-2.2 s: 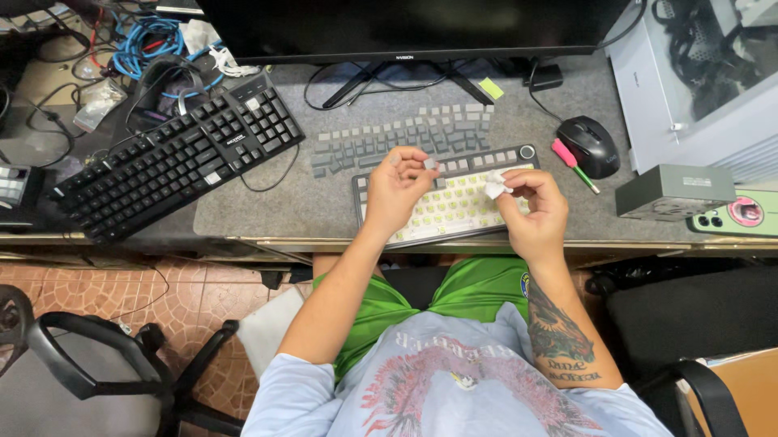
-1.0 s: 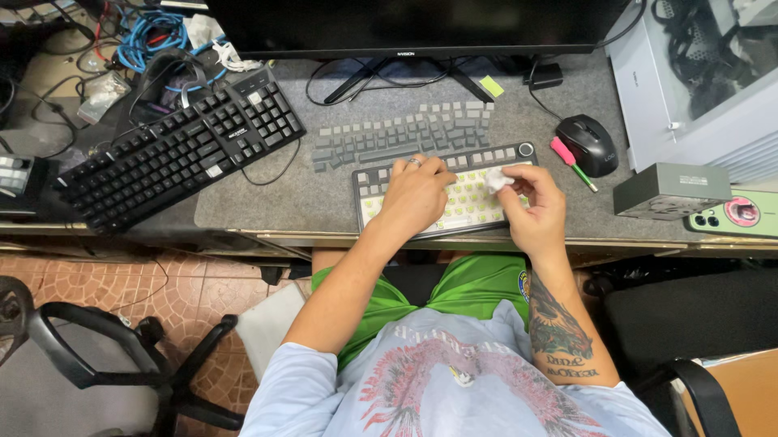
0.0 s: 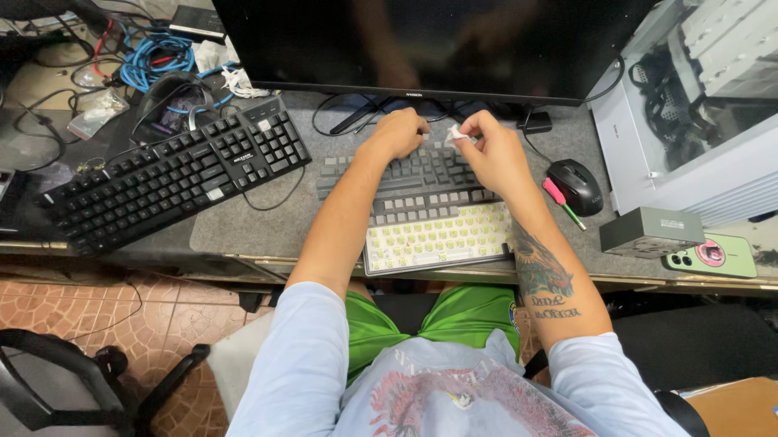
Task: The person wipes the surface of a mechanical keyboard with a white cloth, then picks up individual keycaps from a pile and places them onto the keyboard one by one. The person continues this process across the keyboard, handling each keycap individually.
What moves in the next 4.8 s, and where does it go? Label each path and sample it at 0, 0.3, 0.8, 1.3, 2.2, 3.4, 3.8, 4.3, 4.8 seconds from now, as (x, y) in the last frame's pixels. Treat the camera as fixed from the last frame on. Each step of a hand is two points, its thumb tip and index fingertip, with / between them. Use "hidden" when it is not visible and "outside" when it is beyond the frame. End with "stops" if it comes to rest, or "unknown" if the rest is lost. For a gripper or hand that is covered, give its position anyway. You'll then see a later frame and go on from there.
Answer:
white cloth: (456, 135) (475, 125) (451, 162) (451, 181) (475, 195) (465, 208) (475, 212) (521, 217) (524, 224)
small grey keycap: (432, 125) (433, 121) hidden hidden (459, 195) hidden hidden (469, 204) (463, 207)
left hand: (418, 139)/(424, 132) (429, 130)/(429, 118) (443, 160)/(449, 145) (444, 180)/(450, 162) (454, 206)/(454, 192) (453, 211)/(463, 188) (467, 219)/(475, 201) (468, 213)/(467, 202) (464, 213)/(462, 209)
right hand: (457, 141)/(466, 132) (477, 130)/(484, 125) (457, 170)/(454, 152) (458, 179)/(460, 171) (484, 202)/(483, 187) (468, 213)/(471, 190) (484, 217)/(479, 200) (525, 217)/(526, 205) (529, 223)/(530, 211)

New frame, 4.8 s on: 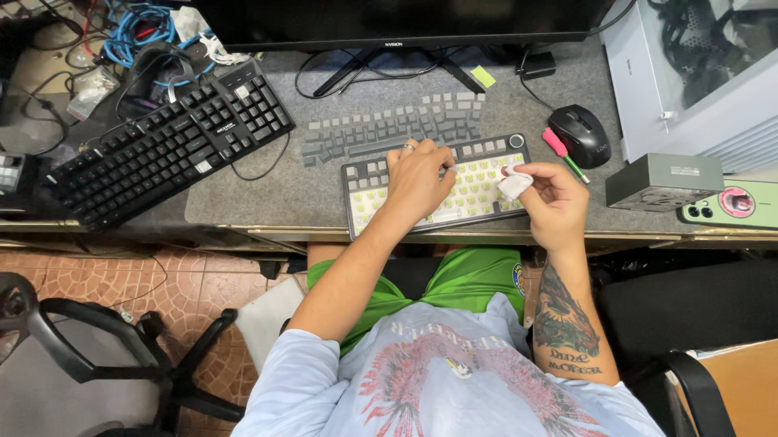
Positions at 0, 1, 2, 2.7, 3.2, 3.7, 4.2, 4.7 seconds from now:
white cloth: (513, 183) (482, 135) (449, 53) (420, 144) (412, 161) (430, 168) (434, 171) (435, 172)
small grey keycap: (427, 100) (427, 100) hidden (416, 142) hidden hidden hidden (429, 168)
left hand: (451, 175)/(448, 171) (460, 198)/(448, 175) (429, 86)/(429, 79) (415, 150)/(417, 131) (413, 161)/(415, 144) (417, 169)/(422, 158) (421, 174)/(425, 162) (423, 176)/(422, 167)
right hand: (518, 182)/(519, 169) (484, 141)/(487, 128) (451, 51)/(449, 55) (434, 148)/(432, 120) (426, 170)/(416, 150) (436, 165)/(435, 153) (440, 171)/(440, 156) (437, 174)/(438, 159)

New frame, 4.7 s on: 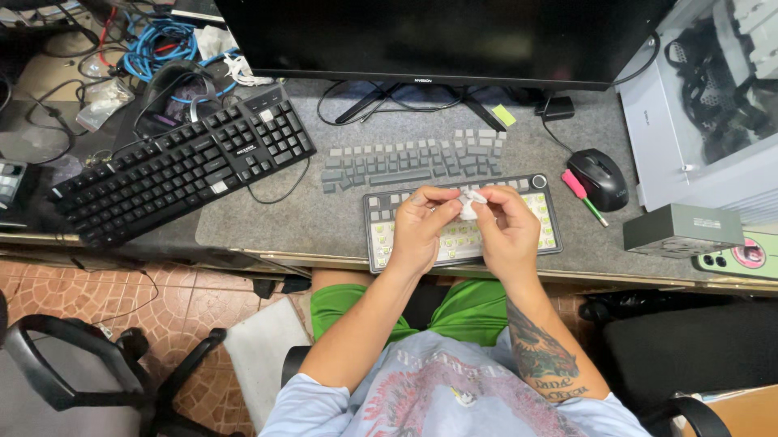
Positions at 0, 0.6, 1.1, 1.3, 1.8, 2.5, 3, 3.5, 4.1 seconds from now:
white cloth: (470, 204) (469, 215) (469, 216) (475, 217) (526, 205) (526, 209) (515, 194) (491, 108) (488, 104)
small grey keycap: (458, 134) (458, 134) (458, 134) (458, 134) (458, 134) (458, 134) (458, 134) (460, 120) (463, 103)
left hand: (455, 207)/(454, 197) (455, 213)/(457, 204) (456, 217)/(466, 198) (464, 220)/(478, 198) (472, 200)/(476, 180) (481, 203)/(477, 203) (480, 218)/(482, 212) (453, 116)/(456, 109) (461, 112)/(462, 103)
right hand: (472, 207)/(474, 192) (475, 215)/(479, 203) (474, 213)/(473, 203) (481, 211)/(476, 204) (525, 202)/(525, 190) (526, 206)/(525, 195) (515, 193)/(516, 181) (483, 113)/(501, 98) (485, 111)/(498, 101)

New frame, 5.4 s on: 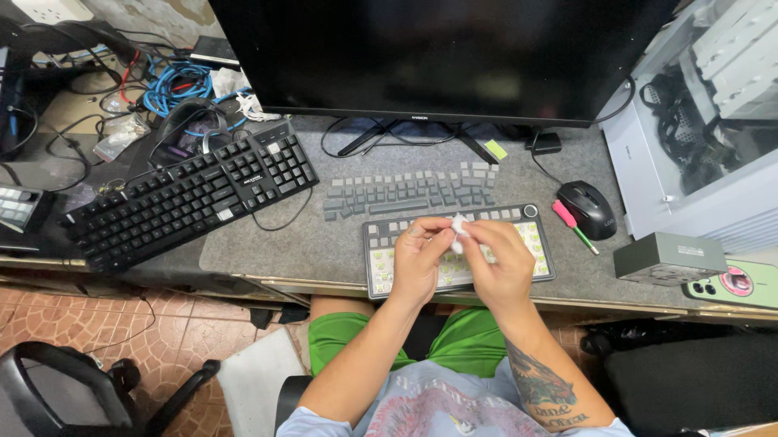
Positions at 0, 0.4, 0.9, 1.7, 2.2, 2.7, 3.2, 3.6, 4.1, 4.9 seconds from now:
white cloth: (459, 232) (447, 241) (454, 236) (473, 233) (488, 233) (537, 224) (537, 226) (538, 229) (535, 232) (503, 164)
small grey keycap: hidden hidden hidden (463, 230) (474, 231) (493, 225) hidden hidden hidden hidden
left hand: (449, 236)/(450, 226) (438, 245)/(443, 221) (438, 236)/(443, 220) (455, 238)/(460, 221) (470, 243)/(472, 224) (492, 232)/(490, 223) (489, 231)/(487, 227) (484, 231)/(489, 224) (480, 238)/(489, 218) (466, 158)/(465, 154)
right hand: (462, 238)/(465, 225) (452, 247)/(452, 228) (461, 247)/(454, 222) (477, 239)/(475, 221) (488, 237)/(491, 225) (539, 226)/(542, 215) (535, 228)/(539, 217) (536, 230)/(539, 219) (534, 232)/(538, 221) (496, 167)/(508, 157)

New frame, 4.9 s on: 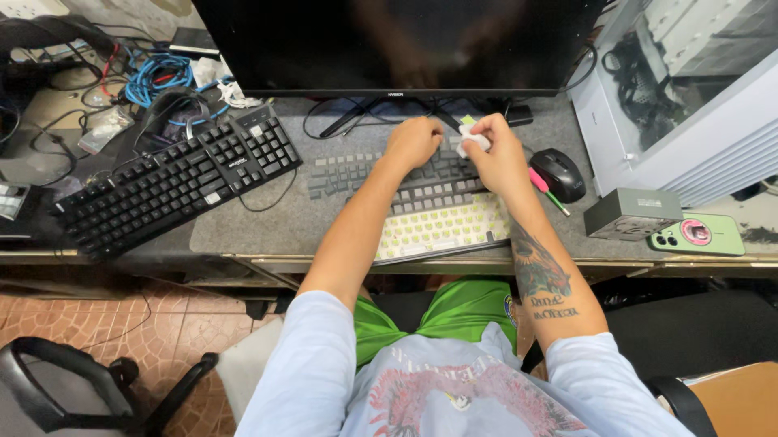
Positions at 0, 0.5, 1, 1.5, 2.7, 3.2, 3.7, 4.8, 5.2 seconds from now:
white cloth: (472, 141) (469, 136) (432, 160) (408, 202) (421, 220) (425, 220) (432, 217) (509, 201) (513, 204)
small grey keycap: hidden hidden hidden hidden hidden hidden (431, 214) (465, 197) (471, 202)
left hand: (439, 140)/(439, 137) (439, 142)/(438, 137) (429, 166)/(434, 154) (404, 209)/(406, 199) (420, 219)/(421, 215) (415, 219)/(423, 215) (424, 220)/(429, 208) (468, 206)/(466, 193) (480, 206)/(476, 200)
right hand: (465, 144)/(476, 133) (464, 139)/(468, 129) (442, 167)/(440, 152) (415, 211)/(415, 192) (424, 222)/(426, 213) (432, 217)/(434, 208) (440, 218)/(441, 205) (519, 197)/(521, 188) (522, 201)/(523, 192)

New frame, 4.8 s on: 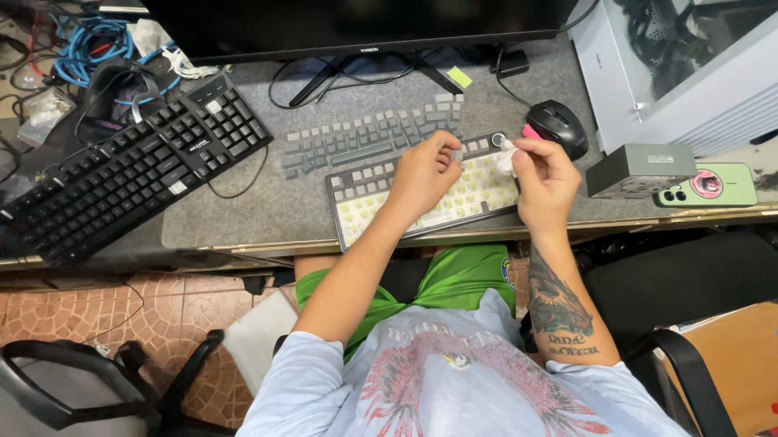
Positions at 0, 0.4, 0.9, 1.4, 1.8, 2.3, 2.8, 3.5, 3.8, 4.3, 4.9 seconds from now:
white cloth: (506, 158) (511, 160) (495, 166) (479, 171) (466, 176) (468, 92) (474, 71) (424, 131) (398, 164) (381, 179) (392, 176)
left hand: (461, 165)/(458, 150) (474, 165)/(469, 158) (468, 167)/(463, 160) (446, 181)/(453, 162) (438, 189)/(437, 172) (432, 104)/(432, 101) (439, 87)/(439, 81) (412, 129)/(419, 114) (400, 178)/(404, 158) (380, 186)/(384, 175) (402, 187)/(402, 167)
right hand: (517, 153)/(520, 142) (521, 157)/(522, 146) (489, 175)/(473, 161) (485, 166)/(474, 156) (470, 172)/(460, 159) (471, 88)/(463, 74) (474, 68)/(472, 54) (442, 135)/(435, 114) (412, 178)/(405, 164) (397, 195)/(393, 180) (410, 198)/(398, 180)

